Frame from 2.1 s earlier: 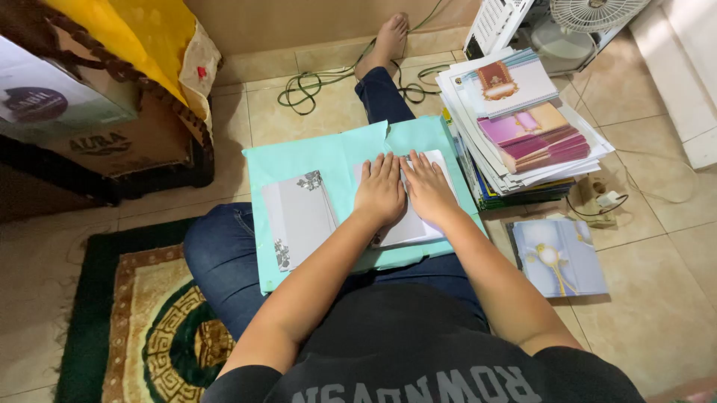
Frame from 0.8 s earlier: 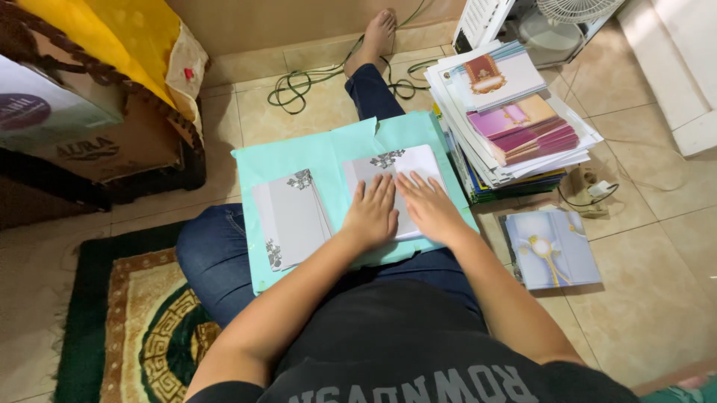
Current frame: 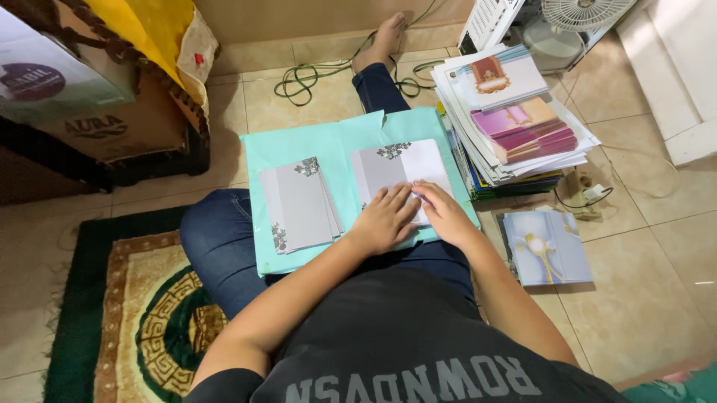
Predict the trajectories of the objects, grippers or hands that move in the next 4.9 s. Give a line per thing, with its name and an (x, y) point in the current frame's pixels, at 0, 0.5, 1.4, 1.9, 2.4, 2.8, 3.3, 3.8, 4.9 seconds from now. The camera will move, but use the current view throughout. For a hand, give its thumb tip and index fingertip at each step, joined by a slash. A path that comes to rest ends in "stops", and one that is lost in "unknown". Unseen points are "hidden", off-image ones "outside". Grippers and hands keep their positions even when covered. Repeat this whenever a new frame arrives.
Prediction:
grey floral invitation card: (385, 187) (383, 188) (296, 202) stops
grey floral invitation card: (426, 168) (426, 168) (426, 168) (426, 168) (414, 151) (438, 121) (454, 111) (472, 92) (400, 156)
left hand: (417, 227)/(420, 198) (403, 231)/(413, 207) (331, 227)/(334, 214) (419, 199)/(414, 181) (412, 198)/(409, 172) (408, 180)/(408, 170) (408, 180)/(413, 174) (406, 182)/(406, 173) (397, 179)/(394, 151)
right hand: (425, 204)/(411, 188) (423, 198)/(411, 187) (419, 203)/(411, 192) (420, 193)/(414, 187) (437, 190)/(447, 176) (428, 184)/(418, 175) (457, 176)/(468, 152) (427, 195)/(425, 180) (414, 212)/(403, 191)

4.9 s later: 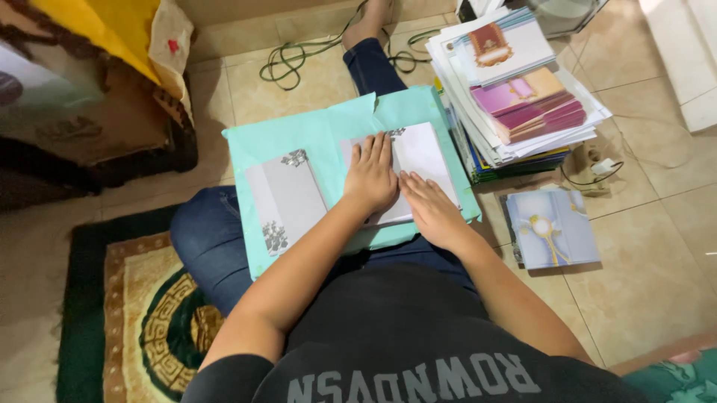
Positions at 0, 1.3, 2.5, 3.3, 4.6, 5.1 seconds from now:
left hand: (391, 171)/(388, 140) (391, 168)/(385, 137) (386, 154)/(382, 132) (386, 154)/(380, 132) (391, 160)/(391, 136) (390, 165)/(383, 138)
right hand: (411, 205)/(399, 183) (411, 198)/(393, 170) (397, 159)/(387, 135) (397, 160)/(385, 133) (410, 202)/(398, 177) (401, 174)/(392, 149)

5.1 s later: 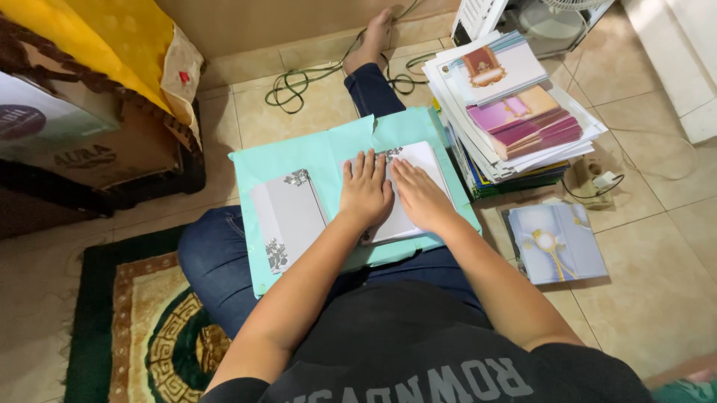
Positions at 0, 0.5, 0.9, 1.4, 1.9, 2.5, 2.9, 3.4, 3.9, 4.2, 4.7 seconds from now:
left hand: (389, 183)/(382, 157) (388, 182)/(381, 157) (388, 183)/(385, 156) (385, 183)/(382, 158) (386, 183)/(380, 156) (384, 183)/(379, 157) (385, 183)/(379, 157) (386, 184)/(379, 157) (396, 204)/(392, 174) stops
right hand: (400, 191)/(391, 168) (400, 180)/(382, 159) (410, 216)/(393, 190) (394, 173)/(385, 150) (414, 220)/(401, 192) (400, 194)/(390, 169) (404, 200)/(390, 177) (406, 210)/(397, 184) (400, 179)/(394, 156) (405, 203)/(396, 178) (397, 175)/(385, 153)

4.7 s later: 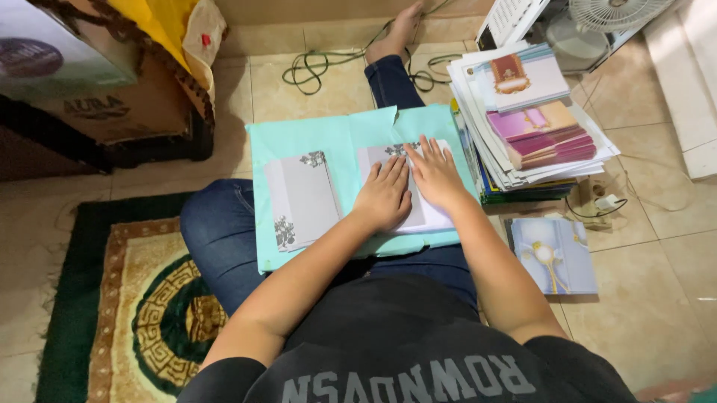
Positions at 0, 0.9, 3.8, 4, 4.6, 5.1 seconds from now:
grey floral invitation card: (390, 187) (378, 186) (305, 161) stops
left hand: (411, 195)/(407, 166) (390, 230)/(412, 212) (264, 363)/(256, 362) (308, 300)/(291, 307) (296, 232)/(293, 237) (421, 191)/(421, 176)
right hand: (415, 168)/(406, 145) (430, 200)/(431, 180) (415, 30)/(443, 18) (431, 218)/(448, 218) (396, 207)/(416, 219) (427, 177)/(444, 162)

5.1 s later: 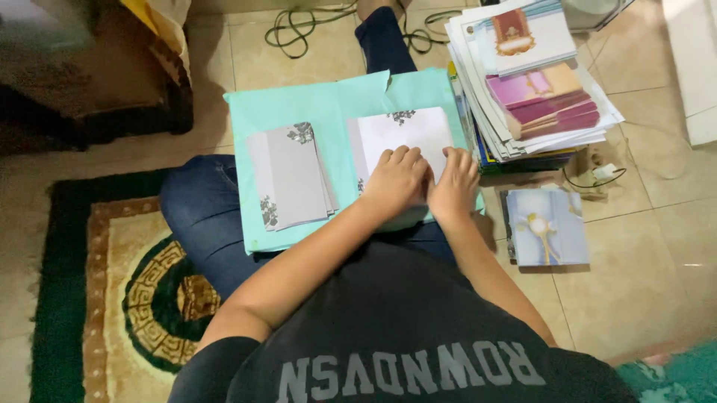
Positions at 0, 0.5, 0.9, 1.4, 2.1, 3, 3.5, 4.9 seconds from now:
grey floral invitation card: (403, 151) (406, 158) (411, 140) (432, 133) (414, 137) (399, 152) (399, 157) (400, 159)
left hand: (421, 184)/(422, 168) (415, 185)/(411, 153) (414, 159)/(411, 158) (416, 162)/(409, 154) (415, 165)/(406, 151) (396, 162)/(397, 146) (399, 154)/(397, 135) (393, 153)/(390, 124)
right hand: (428, 168)/(446, 153) (442, 167)/(456, 159) (433, 176)/(433, 163) (445, 176)/(434, 164) (440, 166)/(433, 143) (416, 180)/(405, 163) (414, 176)/(403, 149) (413, 177)/(401, 150)

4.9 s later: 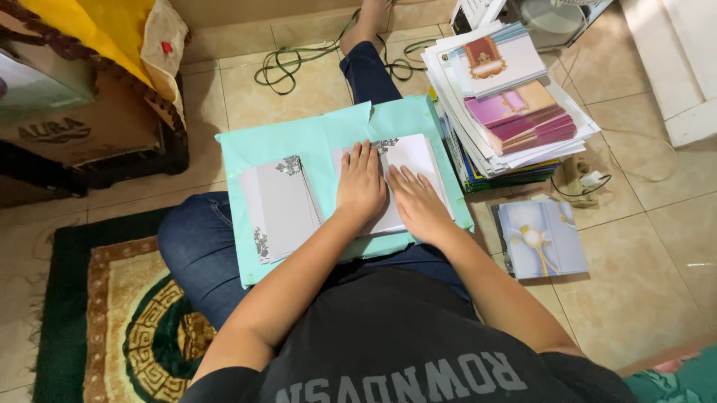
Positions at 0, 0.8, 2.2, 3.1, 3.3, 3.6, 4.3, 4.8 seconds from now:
left hand: (378, 177)/(374, 151) (378, 177)/(373, 151) (379, 170)/(380, 143) (382, 176)/(380, 150) (384, 179)/(382, 154) (387, 172)/(383, 148) (389, 192)/(381, 161) (386, 180)/(382, 153)
right hand: (399, 199)/(385, 174) (396, 192)/(385, 166) (399, 206)/(387, 181) (389, 176)/(383, 152) (390, 179)/(385, 155) (400, 215)/(393, 187) (391, 177)/(381, 152) (401, 209)/(389, 182)

